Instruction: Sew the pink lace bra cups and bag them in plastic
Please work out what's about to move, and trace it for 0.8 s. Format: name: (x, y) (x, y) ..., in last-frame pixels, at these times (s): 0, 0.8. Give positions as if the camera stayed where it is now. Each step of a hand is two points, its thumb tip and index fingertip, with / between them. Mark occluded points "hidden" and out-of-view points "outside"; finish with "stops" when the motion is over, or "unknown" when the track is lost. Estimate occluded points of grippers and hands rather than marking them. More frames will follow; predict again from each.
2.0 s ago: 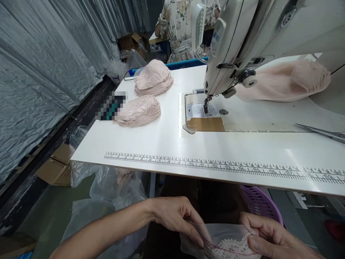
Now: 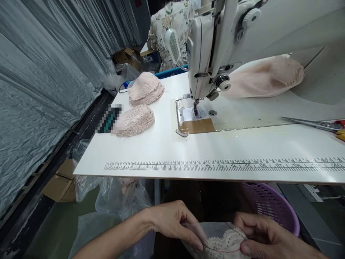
left hand: outside/(211, 245) (221, 256)/(219, 241)
right hand: (238, 245)/(248, 244) (232, 238)/(232, 231)

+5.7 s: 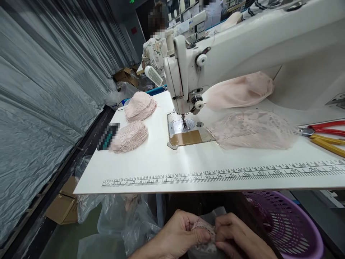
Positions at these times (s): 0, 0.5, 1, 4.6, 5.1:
clear plastic bag with lace pieces: (207, 235) (232, 241) (240, 242) (252, 254) (238, 256)
left hand: (218, 237)/(216, 240) (249, 246)/(239, 248) (252, 243)/(242, 240) (229, 235)/(237, 245) outside/(229, 253)

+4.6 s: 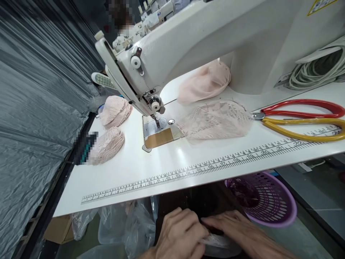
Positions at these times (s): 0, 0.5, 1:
clear plastic bag with lace pieces: (218, 243) (205, 249) (200, 254)
left hand: (198, 230)/(205, 238) outside/(200, 246) (196, 255)/(191, 253)
right hand: outside/(204, 220) outside outside

